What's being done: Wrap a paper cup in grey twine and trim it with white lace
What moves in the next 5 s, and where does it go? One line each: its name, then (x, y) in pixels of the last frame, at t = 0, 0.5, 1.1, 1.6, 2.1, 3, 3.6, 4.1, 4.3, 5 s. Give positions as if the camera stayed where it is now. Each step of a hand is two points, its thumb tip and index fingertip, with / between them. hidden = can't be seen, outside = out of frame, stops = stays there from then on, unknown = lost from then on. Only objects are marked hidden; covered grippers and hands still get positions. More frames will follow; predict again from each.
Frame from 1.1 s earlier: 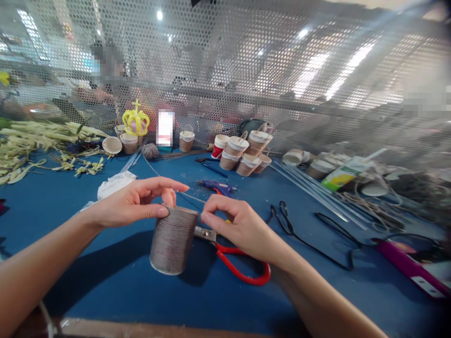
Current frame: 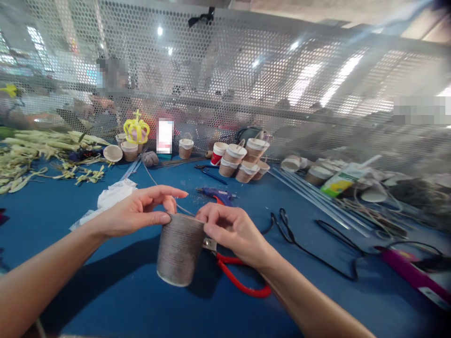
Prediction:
twine-wrapped paper cup: (180, 250) (189, 220) (182, 219) (180, 226) (182, 222) (180, 220) (171, 223) (171, 235) (175, 246) (175, 215)
strand of grey twine: (183, 207) (163, 185) (167, 193) (187, 212) (156, 181) (154, 180) (149, 180) (149, 182) (152, 186) (148, 177)
left hand: (171, 218)/(186, 196) (151, 174)/(147, 193) (173, 194)/(167, 201) (187, 214)/(187, 218) (181, 211)/(182, 216) (179, 207)/(176, 212) (170, 205)/(169, 207) (169, 213)/(167, 218) (174, 222)/(172, 228) (166, 197)/(164, 203)
right hand: (204, 227)/(216, 235) (209, 213)/(216, 222) (199, 213)/(204, 222) (196, 215)/(202, 226) (203, 211)/(204, 220) (212, 198)/(208, 192) (239, 271)/(215, 240) (215, 233)/(209, 219) (201, 221)/(192, 215) (223, 195)/(234, 202)

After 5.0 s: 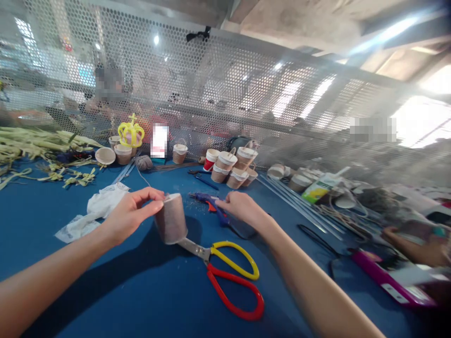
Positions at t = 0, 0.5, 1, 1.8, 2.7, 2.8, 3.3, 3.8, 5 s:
twine-wrapped paper cup: (171, 219) (173, 209) stops
blue hot glue gun: (215, 204) (224, 189) (218, 205) (211, 215) (213, 213) (212, 214) (213, 212) (212, 214) (213, 209)
right hand: (216, 199)/(226, 207) (223, 203)/(223, 203) (209, 225)/(204, 225) (202, 224)/(200, 229) (205, 222)/(202, 225) (204, 222)/(202, 227) (207, 219)/(204, 226) (204, 222)/(202, 227) (207, 218)/(205, 227)

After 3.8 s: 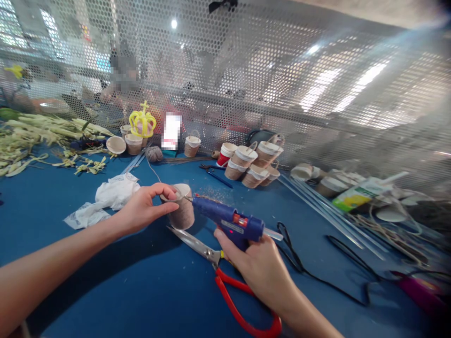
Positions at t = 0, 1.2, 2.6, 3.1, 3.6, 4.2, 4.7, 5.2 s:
twine-wrapped paper cup: (181, 207) (181, 208) (180, 207) (172, 219) (173, 235) (169, 266) (166, 252) (164, 249)
blue hot glue gun: (231, 222) (233, 215) (234, 216) (237, 193) (229, 207) stops
strand of grey twine: (157, 177) (156, 177) (155, 176) (149, 174) (149, 180) (159, 191) (173, 208) (171, 209)
left hand: (177, 203)/(172, 203) (177, 205)/(171, 204) (176, 205)/(171, 203) (167, 214)/(165, 212) (168, 238)/(163, 237) (168, 248)/(163, 244) (168, 238)/(166, 231) (168, 235)/(164, 230)
right hand: (218, 228)/(215, 233) (223, 223)/(219, 233) (221, 224)/(217, 228) (233, 197)/(239, 209) (224, 195)/(219, 191) (180, 213)/(185, 242) (199, 239)/(201, 249) (201, 232)/(203, 244)

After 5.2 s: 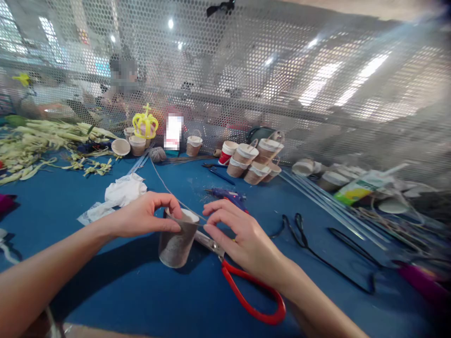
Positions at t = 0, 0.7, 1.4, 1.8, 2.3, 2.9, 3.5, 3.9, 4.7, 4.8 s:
twine-wrapped paper cup: (178, 239) (179, 239) (178, 238) (175, 241) (175, 243) (175, 250) (184, 256) (182, 256) (183, 246) (184, 244)
strand of grey twine: (182, 204) (182, 204) (182, 201) (182, 201) (182, 204) (181, 202) (176, 196) (188, 201) stops
left hand: (180, 227)/(176, 223) (181, 226)/(176, 223) (178, 221)/(175, 219) (186, 236)/(182, 225) (189, 243)/(183, 243) (184, 232)/(182, 239) (187, 230)/(181, 237) (190, 231)/(183, 239) (187, 225)/(183, 234) (187, 225)/(184, 234)
right hand: (210, 222)/(212, 233) (206, 223)/(209, 232) (202, 228)/(207, 236) (199, 235)/(204, 246) (198, 239)/(202, 251) (201, 239)/(202, 242) (206, 233)/(196, 222) (208, 228)/(208, 235) stops

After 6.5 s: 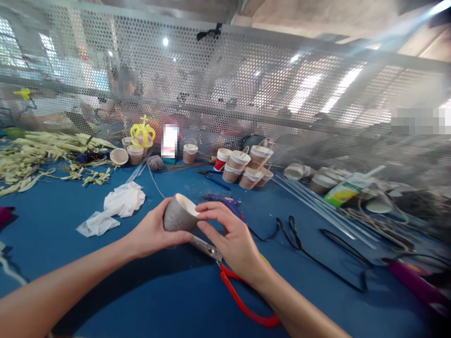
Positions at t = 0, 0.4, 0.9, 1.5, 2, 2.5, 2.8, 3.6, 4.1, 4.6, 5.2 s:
twine-wrapped paper cup: (181, 214) (179, 214) (161, 189) (162, 198) (160, 193) (161, 194) (163, 195) (163, 197) (158, 188) (181, 202) (187, 210)
scissors with red and yellow handles: (220, 260) (220, 260) (221, 264) (229, 262) (240, 243) (226, 236) (225, 234) (224, 230) (224, 242) (215, 257) (215, 257)
left hand: (193, 235)/(185, 208) (193, 229)/(183, 208) (170, 200)/(157, 175) (167, 196)/(167, 188) (163, 185)/(165, 188) (161, 188)/(169, 191) (164, 193)/(168, 191) (168, 199)/(169, 185) (159, 184)/(162, 178) (184, 211)/(177, 187) (188, 216)/(183, 217)
right hand: (199, 221)/(196, 221) (193, 222)/(195, 223) (229, 254)/(226, 240) (246, 280)/(228, 244) (230, 275)/(222, 229) (211, 261)/(215, 226) (209, 260)/(217, 224) (211, 249)/(218, 223) (222, 260)/(218, 231) (221, 244)/(214, 229) (232, 212)/(235, 209)

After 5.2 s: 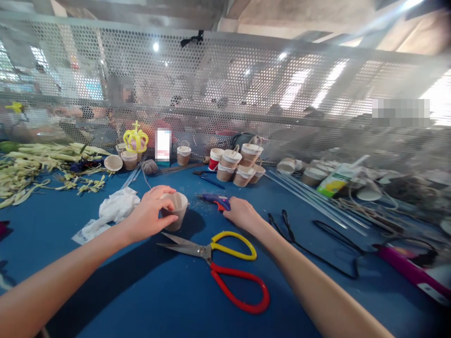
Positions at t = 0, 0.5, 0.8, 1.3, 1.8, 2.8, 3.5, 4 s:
twine-wrapped paper cup: (175, 211) (174, 221) (172, 221) (171, 222) (171, 222) (171, 223) (171, 222) (161, 210)
blue hot glue gun: (219, 202) (218, 206) (213, 218) (212, 217) (213, 217) (209, 223) (218, 207) (217, 193)
left hand: (177, 216)/(172, 218) (169, 215)/(161, 217) (170, 217)/(166, 219) (171, 219)/(166, 219) (171, 219)/(164, 220) (172, 219)/(165, 221) (171, 219)/(164, 219) (165, 216)/(157, 215)
right hand: (223, 210)/(226, 207) (210, 220)/(212, 224) (202, 227)/(205, 235) (203, 226)/(210, 237) (204, 227)/(209, 238) (200, 232)/(202, 237) (209, 218)/(214, 223) (213, 195)/(216, 205)

